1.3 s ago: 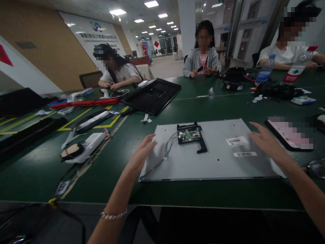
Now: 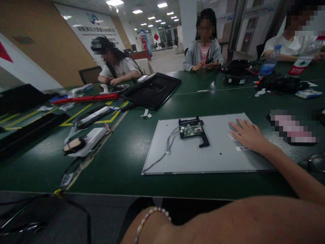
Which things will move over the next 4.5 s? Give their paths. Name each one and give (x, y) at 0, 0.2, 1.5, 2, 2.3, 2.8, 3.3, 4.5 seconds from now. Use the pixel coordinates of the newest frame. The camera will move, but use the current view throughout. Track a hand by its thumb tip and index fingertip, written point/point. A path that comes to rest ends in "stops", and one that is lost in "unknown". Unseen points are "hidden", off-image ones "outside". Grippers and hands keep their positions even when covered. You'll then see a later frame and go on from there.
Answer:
circuit board in black bracket: (191, 129) (191, 129) (205, 137) (205, 137) (205, 138) (205, 140) stops
right hand: (233, 133)/(231, 123) (233, 133)/(231, 123) (233, 132)/(231, 123) (232, 131)/(231, 122) (214, 139)/(209, 120) (212, 144)/(207, 125) stops

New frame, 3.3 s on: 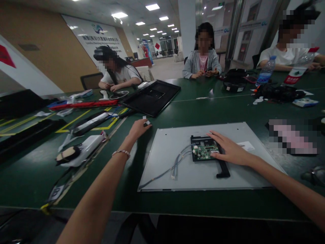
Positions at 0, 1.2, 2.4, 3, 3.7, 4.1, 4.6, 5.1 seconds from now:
long white tape strip: (144, 119) hidden (165, 148) (165, 148) (163, 145) (161, 144) (172, 148) (183, 166)
small white tape piece: (148, 123) hidden (212, 135) (210, 135) stops
left hand: (151, 125)/(149, 122) (169, 145)/(168, 146) (208, 137)/(207, 138) unknown
right hand: (211, 155)/(207, 134) (213, 154)/(207, 135) (213, 155)/(213, 127) (213, 154)/(212, 129) (215, 151)/(212, 130) (217, 148)/(211, 131) (221, 146)/(216, 129) (196, 185)/(186, 171)

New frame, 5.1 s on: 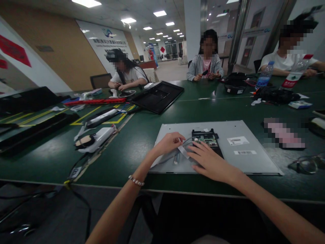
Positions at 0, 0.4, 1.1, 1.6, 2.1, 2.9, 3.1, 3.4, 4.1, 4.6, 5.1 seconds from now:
gray metal LCD panel: (208, 146) (208, 146) (208, 146) (208, 146) (208, 146) (208, 146) (208, 146) (208, 146) (197, 146) (172, 145) (164, 144)
long white tape strip: (183, 151) (181, 149) (184, 152) (181, 144) (181, 142) (186, 150) (185, 150) (132, 142) stops
left hand: (182, 143)/(186, 141) (178, 142)/(182, 137) (184, 152)/(184, 146) (183, 151)/(179, 138) (182, 152)/(185, 145) (184, 153)/(185, 145) (184, 153)/(183, 144) (180, 151)/(179, 139) (145, 154)/(135, 145) (144, 156)/(133, 148) (148, 154)/(144, 146)
right hand: (194, 167)/(186, 156) (187, 176)/(182, 159) (189, 182)/(184, 162) (189, 176)/(184, 159) (191, 174)/(183, 158) (192, 176)/(186, 161) (200, 172)/(193, 159) (256, 148)/(255, 138) (236, 161)/(232, 147) (204, 164)/(198, 150) unknown

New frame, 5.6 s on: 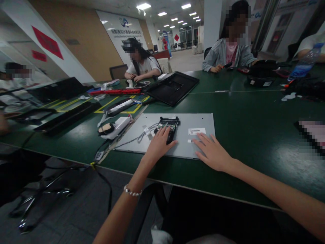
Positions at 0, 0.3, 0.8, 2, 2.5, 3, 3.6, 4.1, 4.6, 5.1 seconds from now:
gray metal LCD panel: (170, 135) (170, 135) (170, 135) (170, 135) (170, 135) (174, 138) (187, 141) (213, 147) (222, 147) (224, 147)
circuit board in black bracket: (167, 129) (162, 122) (163, 120) (163, 120) (163, 120) (163, 120) (163, 120) (163, 120) (163, 120) (202, 128)
long white tape strip: (148, 133) (148, 133) (149, 126) (157, 107) hidden hidden (159, 109) stops
left hand: (176, 141)/(171, 127) (173, 131)/(167, 120) (153, 128)/(150, 121) (165, 112)/(168, 111) (163, 111)/(165, 109) unknown
right hand: (196, 153)/(193, 140) (196, 153)/(193, 140) (196, 153)/(193, 140) (195, 152)/(192, 140) (196, 154)/(193, 140) (217, 130)/(217, 121) (246, 127)/(244, 119) (263, 139)/(263, 127) (231, 141)/(228, 118) (208, 135)/(206, 109)

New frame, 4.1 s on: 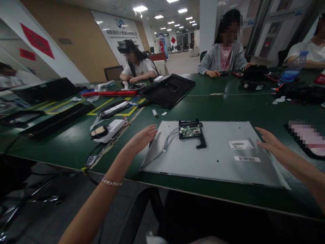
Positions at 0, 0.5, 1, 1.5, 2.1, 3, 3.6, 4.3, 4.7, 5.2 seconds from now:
gray metal LCD panel: (209, 150) (218, 150) (220, 150) stops
circuit board in black bracket: (190, 131) (190, 131) (199, 131) (210, 137) (219, 142) (217, 137) (219, 137) (221, 139) stops
small white tape piece: (164, 114) (164, 114) (164, 114) (164, 114) (164, 114) hidden hidden (223, 127) stops
left hand: (153, 128)/(158, 126) (169, 135)/(167, 126) (170, 136)/(167, 128) (170, 136)/(168, 128) (179, 142)/(176, 133) unknown
right hand: (256, 141)/(256, 129) (226, 144)/(223, 121) (204, 138)/(202, 112) (215, 144)/(214, 117) (224, 150)/(222, 125) stops

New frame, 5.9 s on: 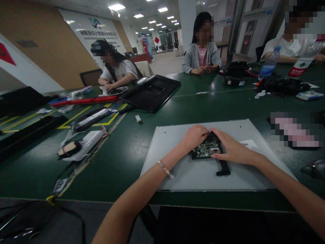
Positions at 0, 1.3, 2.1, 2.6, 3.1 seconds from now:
long white tape strip: (138, 119) hidden hidden (179, 153) (174, 151)
left hand: (207, 134)/(210, 135) (146, 118)/(148, 120) (181, 164)/(187, 151) (172, 169)/(172, 154) (175, 169)/(181, 158)
right hand: (213, 155)/(210, 129) (218, 146)/(214, 127) (189, 156)/(178, 155) (185, 162)/(180, 165) (184, 170)/(181, 170)

